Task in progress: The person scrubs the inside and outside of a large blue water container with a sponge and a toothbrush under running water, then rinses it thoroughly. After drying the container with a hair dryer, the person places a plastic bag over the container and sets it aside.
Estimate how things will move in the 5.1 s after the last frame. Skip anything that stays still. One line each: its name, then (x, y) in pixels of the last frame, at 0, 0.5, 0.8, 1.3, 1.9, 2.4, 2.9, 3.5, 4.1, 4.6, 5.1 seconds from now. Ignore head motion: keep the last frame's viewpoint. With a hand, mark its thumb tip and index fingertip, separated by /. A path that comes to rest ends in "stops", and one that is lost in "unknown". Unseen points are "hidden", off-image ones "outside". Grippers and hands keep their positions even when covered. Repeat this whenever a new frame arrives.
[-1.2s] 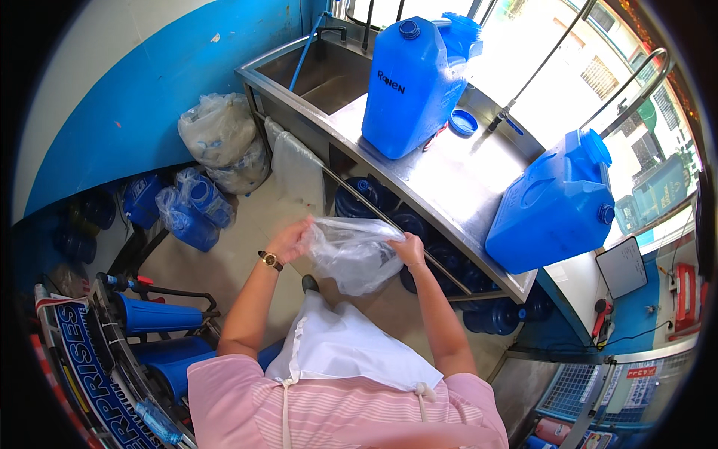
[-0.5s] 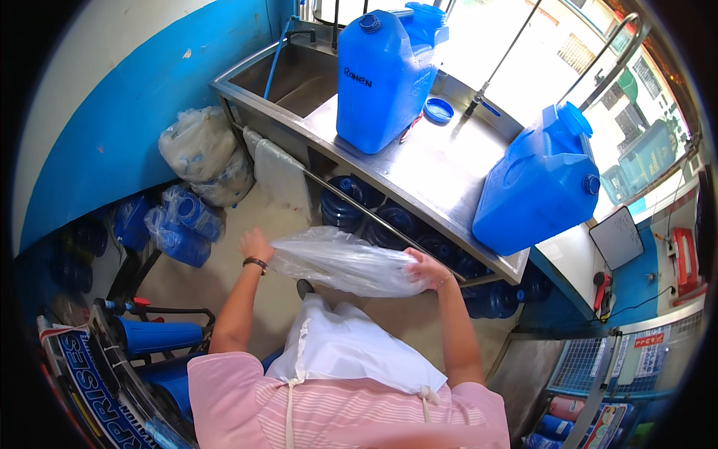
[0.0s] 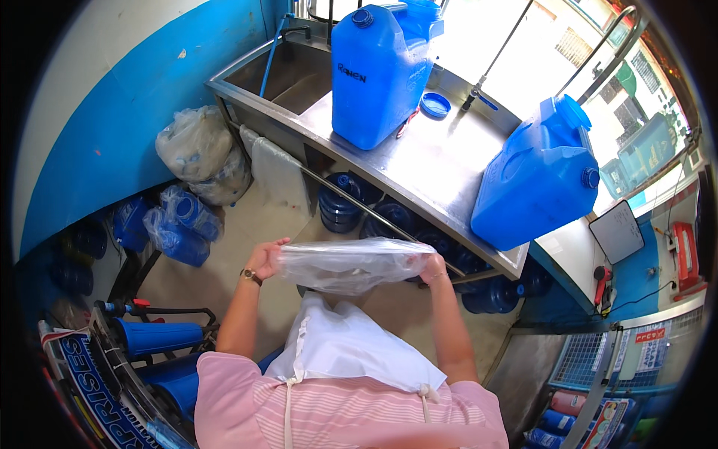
clear plastic bag: (352, 265) (340, 267) (356, 270) (364, 266) (402, 238) (417, 236) (416, 201) (403, 171) (438, 163) (549, 209) (564, 247)
large blue water container with white label: (536, 180) (536, 180) (536, 180) (536, 180) (536, 180) (553, 203) (535, 289) (484, 238) (482, 248) (526, 257) (555, 264)
left hand: (281, 248)/(290, 237) (277, 244)/(279, 243) (282, 249)/(293, 241) (309, 233)/(313, 229) (325, 198)/(338, 183) (412, 207)/(443, 195) (429, 157)/(452, 141) (437, 133)/(462, 127) (504, 132)/(518, 141) (499, 255)/(526, 250) (462, 267)/(469, 267)
right hand: (421, 248)/(410, 244) (402, 277)/(404, 255) (425, 279)/(431, 264) (428, 290)/(429, 277) (505, 239)/(502, 232) (578, 239)/(606, 229) (513, 366)/(526, 363) (461, 320)/(470, 321) (469, 324)/(483, 324) (491, 336)/(498, 339) (499, 335)/(507, 325)

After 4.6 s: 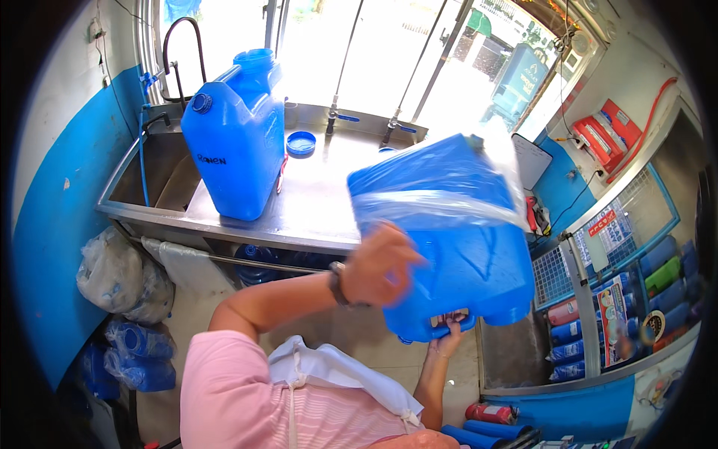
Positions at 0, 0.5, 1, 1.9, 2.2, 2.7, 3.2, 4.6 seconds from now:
clear plastic bag: (440, 193) (473, 211) (400, 183) (408, 187) (407, 184) (407, 184) (407, 184) hidden
large blue water container with white label: (444, 236) (474, 226) (449, 200) (433, 166) (420, 164) (420, 163) (420, 163) hidden
left hand: (406, 269)/(426, 256) (386, 285)/(391, 283) (377, 235)/(401, 234) (294, 285)/(305, 284) (275, 298)/(278, 294) (299, 329)/(298, 320) (300, 359)/(294, 351) (173, 377)/(171, 374)
right hand: (449, 320)/(457, 318) (456, 315)/(458, 303) (477, 260)/(494, 239) (456, 122)/(465, 114) (433, 115)/(438, 96) (354, 321)/(349, 307) (344, 346)/(336, 334) (196, 334)/(191, 328)

